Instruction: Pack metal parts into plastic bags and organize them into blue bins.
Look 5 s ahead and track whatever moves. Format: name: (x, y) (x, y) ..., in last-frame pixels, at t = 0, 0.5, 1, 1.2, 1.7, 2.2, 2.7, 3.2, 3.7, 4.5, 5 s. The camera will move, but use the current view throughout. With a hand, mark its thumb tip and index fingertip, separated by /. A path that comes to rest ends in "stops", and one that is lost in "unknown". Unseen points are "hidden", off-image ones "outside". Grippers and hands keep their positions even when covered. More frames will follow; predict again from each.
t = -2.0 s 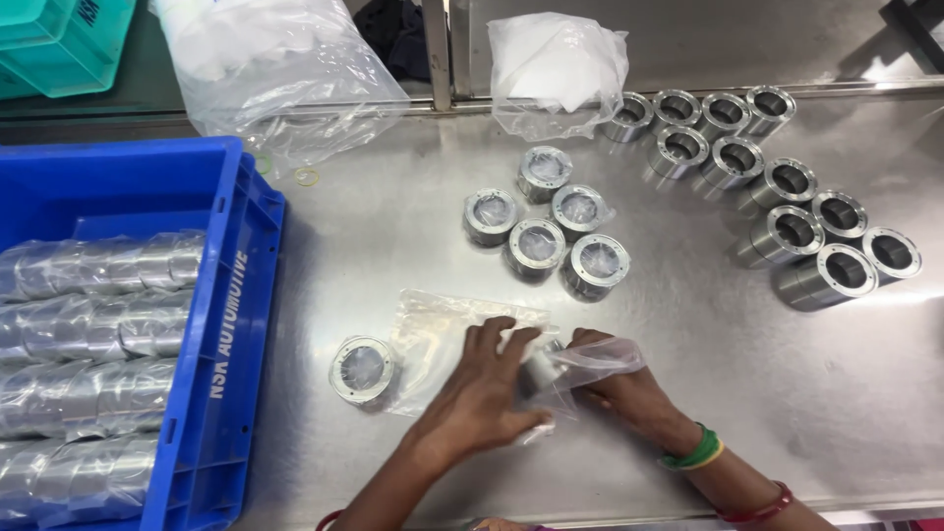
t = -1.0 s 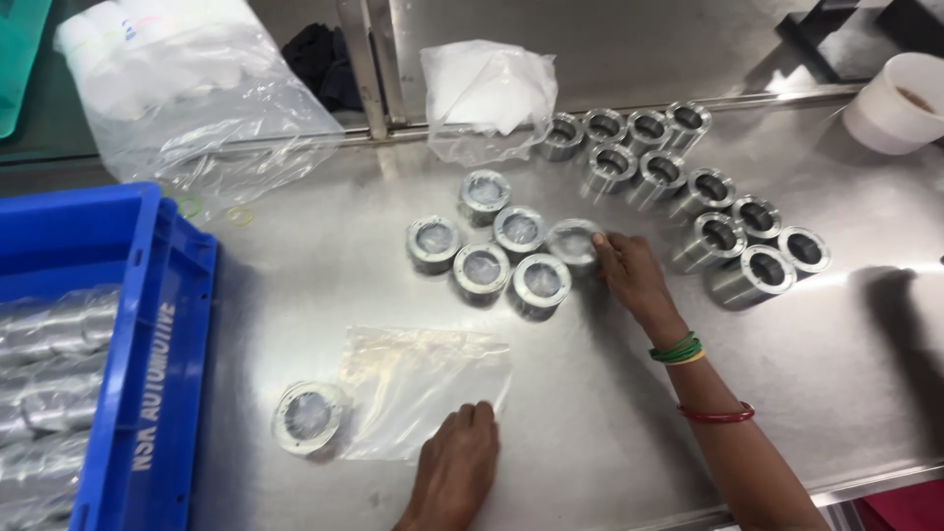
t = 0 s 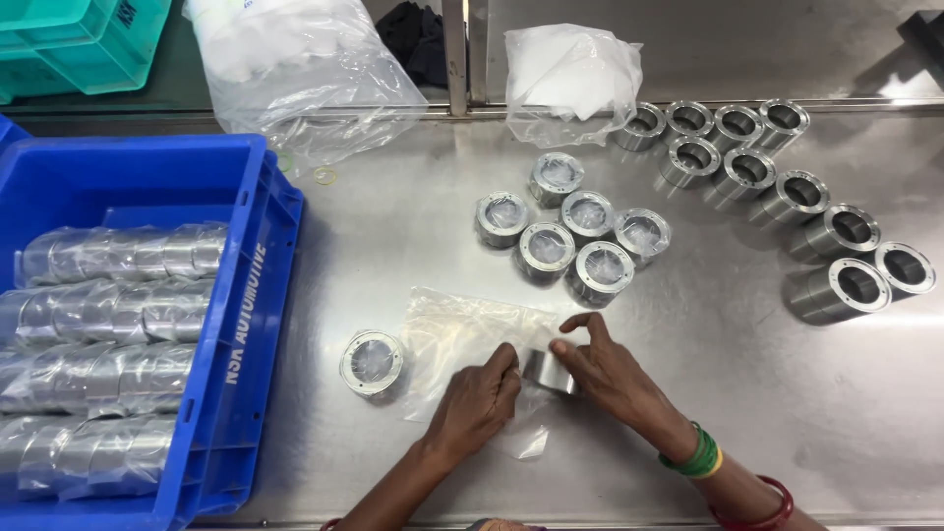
steel ring: (552, 369) (574, 369) (591, 355) (612, 353) (673, 304) stops
steel ring: (841, 291) (841, 291) (841, 291) (841, 291) (822, 283) (686, 380) (530, 386) (548, 388) (650, 393) (694, 255) (694, 255)
steel ring: (900, 271) (900, 271) (900, 271) (900, 271) (900, 271) (900, 271) (900, 271) (900, 271) (900, 271) (884, 281) (618, 392)
small clear plastic bag: (519, 413) (598, 365) (587, 364) (609, 366) hidden hidden hidden hidden hidden hidden hidden
small clear plastic bag: hidden hidden hidden hidden (482, 363) (475, 359) (522, 379) (590, 400) (643, 401) hidden hidden
left hand: (517, 366)/(511, 383) (588, 404)/(580, 353) (593, 384)/(565, 345) (580, 413)/(566, 375) (523, 420)/(519, 421) (535, 407)/(527, 406) (517, 374)/(501, 377) (545, 417)/(541, 358) (630, 422)/(604, 397) (527, 400)/(521, 396) (537, 382)/(528, 387)
right hand: (547, 356)/(568, 332) (583, 379)/(580, 353) (589, 403)/(600, 351) (596, 361)/(622, 319) (775, 261)/(812, 252) (659, 398)/(695, 347) (545, 377)/(563, 357) (591, 400)/(581, 394) (628, 400)/(660, 377) (854, 249)/(915, 244) (607, 405)/(629, 347)

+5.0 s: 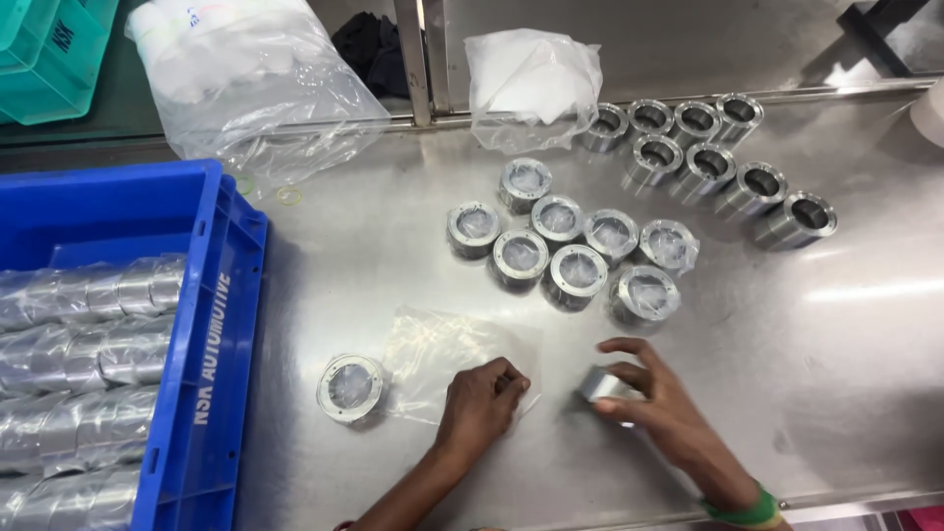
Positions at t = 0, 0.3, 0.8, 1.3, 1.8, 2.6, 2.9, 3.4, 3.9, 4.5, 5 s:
steel ring: (645, 296) (645, 296) (645, 296) (645, 296) (645, 296) (576, 353) (579, 354) (552, 364) (372, 349) (161, 218) (167, 228)
steel ring: (608, 389) (519, 371) (537, 376) (585, 364) (680, 287) (599, 342) (599, 343) (579, 361) (371, 352) hidden hidden
steel ring: (575, 276) (575, 276) (575, 276) (575, 276) (581, 277) hidden hidden (526, 363) (363, 347) (143, 222) (147, 231)
steel ring: (519, 258) (519, 258) (519, 258) (519, 258) (519, 258) (518, 252) (522, 274) (499, 366) (354, 347) hidden hidden
small clear plastic bag: (460, 361) (456, 365) (582, 376) (584, 367) hidden hidden hidden hidden hidden hidden hidden
left hand: (528, 383)/(519, 388) (500, 353)/(491, 368) (539, 417)/(524, 352) (594, 391)/(560, 360) (596, 303)/(595, 255) (539, 276)/(542, 214) (543, 292)/(548, 230) (521, 418)/(516, 316) (327, 378)/(331, 304) (181, 249)/(155, 188) (212, 243)/(203, 214)
right hand: (598, 400)/(614, 340) (529, 356)/(543, 349) (558, 386)/(549, 362) (576, 422)/(590, 360) (670, 278)/(683, 254) (580, 376)/(557, 328) (584, 374)/(563, 322) (558, 412)/(528, 322) (408, 380)/(359, 298) (191, 255)/(163, 187) (206, 240)/(189, 225)

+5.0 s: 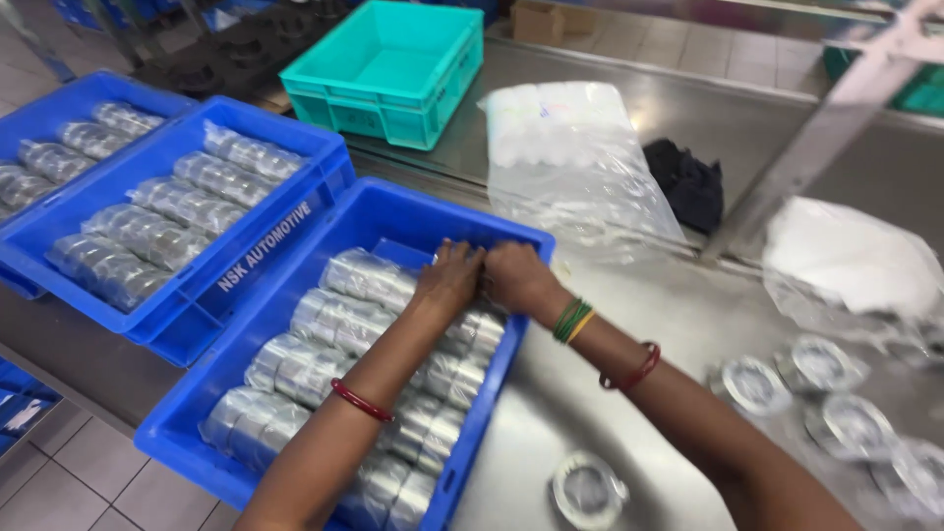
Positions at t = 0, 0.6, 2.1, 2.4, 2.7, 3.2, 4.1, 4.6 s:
steel ring: (587, 490) hidden (670, 495) outside (603, 496) (364, 239) (368, 243) (367, 250)
steel ring: (749, 389) (749, 389) (709, 504) outside (629, 501) (382, 244) (386, 252) (384, 256)
steel ring: (816, 366) (816, 366) (751, 504) outside (668, 504) (401, 250) (404, 259) (402, 262)
steel ring: (851, 429) (851, 429) (788, 515) outside (693, 509) (415, 255) (421, 266) (419, 269)
left hand: (482, 283)/(484, 257) (658, 528)/(630, 471) outside/(695, 452) outside/(709, 478) (577, 519)/(633, 440) (346, 236)/(391, 204) (380, 262)/(403, 245) (381, 304)/(415, 270)
right hand: (488, 283)/(483, 266) (807, 452)/(853, 368) outside/(750, 463) outside/(732, 499) outside/(658, 448) (383, 283)/(406, 207) (423, 274)/(418, 250) (439, 352)/(435, 340)

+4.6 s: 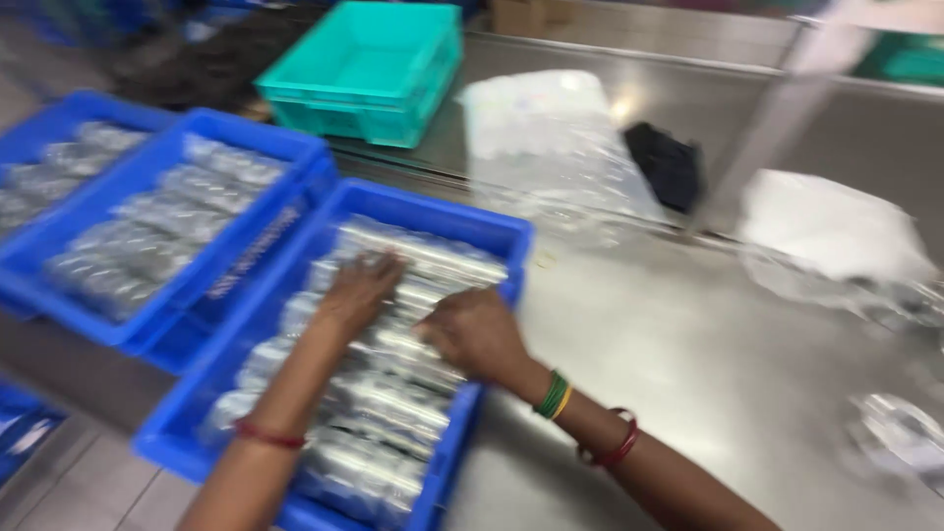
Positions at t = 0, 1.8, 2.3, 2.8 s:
right hand: (432, 338)/(428, 327) (625, 352)/(611, 333) (561, 346)/(547, 337) (434, 451)/(452, 447)

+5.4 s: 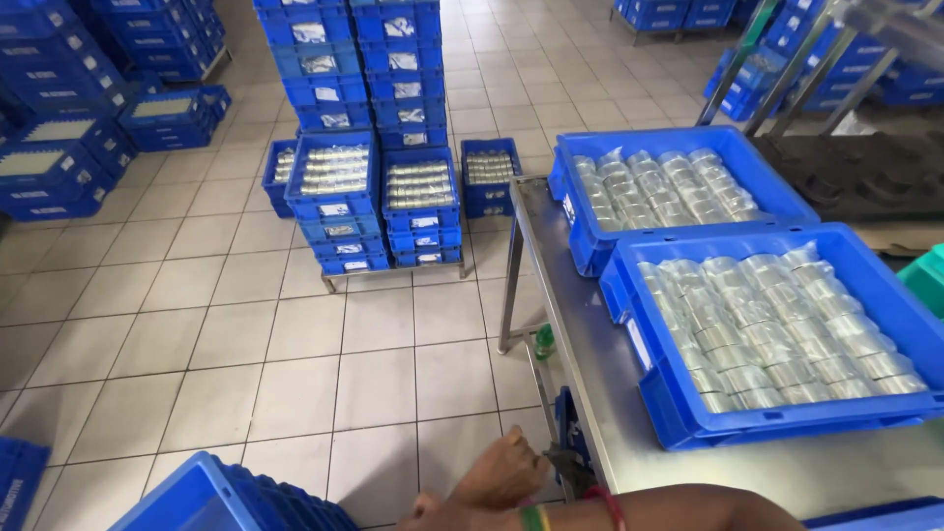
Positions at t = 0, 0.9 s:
left hand: (537, 474)/(526, 467) (566, 225)/(564, 241)
right hand: outside/(436, 530) (595, 243)/(605, 213)

